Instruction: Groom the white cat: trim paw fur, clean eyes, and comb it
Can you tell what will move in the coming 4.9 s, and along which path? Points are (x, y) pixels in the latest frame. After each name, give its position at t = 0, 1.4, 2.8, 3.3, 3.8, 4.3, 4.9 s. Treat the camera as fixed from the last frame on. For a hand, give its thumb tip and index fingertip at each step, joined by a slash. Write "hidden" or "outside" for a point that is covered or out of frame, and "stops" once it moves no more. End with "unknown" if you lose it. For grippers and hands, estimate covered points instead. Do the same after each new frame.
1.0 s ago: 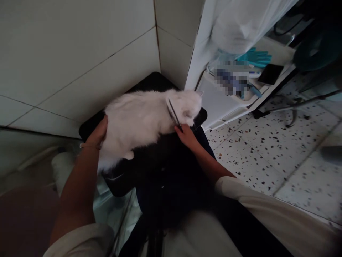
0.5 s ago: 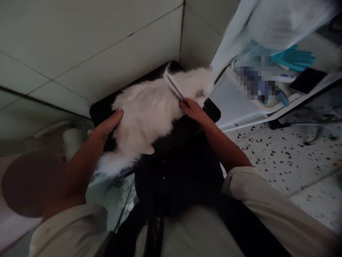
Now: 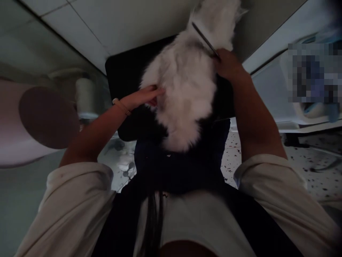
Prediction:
metal grooming comb with red handle: hidden (201, 84) (180, 92) (156, 138) (187, 98) (200, 96) (172, 116)
fluffy white cat: (187, 75) (193, 73) stops
left hand: (163, 89)/(162, 93) (179, 105)/(179, 108) (192, 48)/(187, 72) (190, 81)/(183, 85) (189, 78)/(185, 72) (178, 78)/(179, 84) (177, 95)/(178, 88)

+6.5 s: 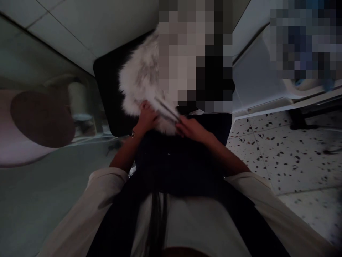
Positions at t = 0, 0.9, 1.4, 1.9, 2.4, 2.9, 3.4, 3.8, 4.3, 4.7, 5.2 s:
metal grooming comb with red handle: (168, 111) (157, 101) (160, 103) (162, 84) (163, 97) (170, 113) (181, 90) (171, 104) (173, 119) (177, 109) (173, 106)
left hand: (163, 115)/(165, 111) (134, 91)/(147, 91) (139, 90)/(153, 94) (161, 110)/(162, 107) (158, 132)/(160, 132) (173, 95)/(177, 101) (174, 115)/(180, 114) (168, 140)/(168, 141) (175, 104)/(183, 98) (172, 98)/(180, 88) (172, 97)/(182, 88)
right hand: (173, 127)/(173, 129) (170, 111)/(174, 111) (169, 116)/(176, 120) (172, 105)/(178, 112) (174, 105)/(182, 109) (179, 124)/(183, 124) (188, 106)/(190, 110) (182, 113)/(187, 109) (187, 130)/(189, 128) (191, 114)/(193, 111) unknown

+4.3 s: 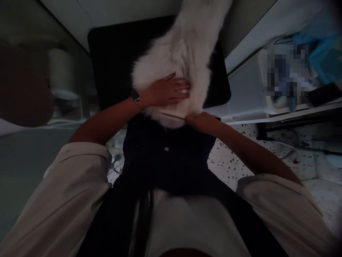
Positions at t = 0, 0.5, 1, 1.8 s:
metal grooming comb with red handle: (173, 116) (178, 106) (175, 103) (170, 96)
left hand: (179, 101)/(187, 96) (176, 94)/(185, 86) (176, 93)/(187, 86) (183, 142)/(177, 138)
right hand: (185, 128)/(186, 126) (192, 113)/(193, 111) unknown

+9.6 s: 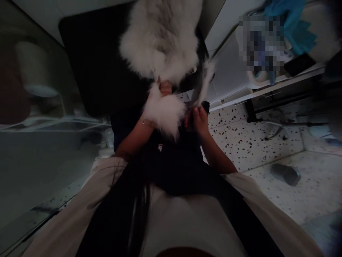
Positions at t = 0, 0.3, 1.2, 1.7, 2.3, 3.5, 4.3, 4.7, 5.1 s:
metal grooming comb with red handle: (201, 89) (179, 85) (186, 88) (189, 90) (171, 87) (183, 54) (169, 83) (156, 72) (167, 86)
fluffy white cat: hidden hidden (168, 31) (168, 32) (168, 32) (175, 23) (164, 27) stops
right hand: (194, 107)/(188, 113) (172, 107)/(168, 108) unknown

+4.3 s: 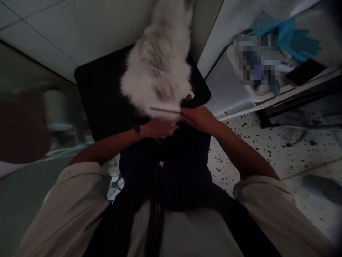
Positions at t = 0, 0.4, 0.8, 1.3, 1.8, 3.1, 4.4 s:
metal grooming comb with red handle: (166, 111) (154, 101) (165, 111) (169, 122) (175, 103) (174, 144) (170, 118)
left hand: (174, 125)/(173, 125) (162, 129)/(173, 124) (164, 102)/(172, 101) (168, 110)/(176, 109) unknown
right hand: (179, 118)/(181, 117) (169, 101)/(170, 101) (176, 116)/(177, 113) (184, 126)/(186, 124) (188, 114)/(189, 112) (189, 147)/(191, 149) (181, 120)/(185, 117)

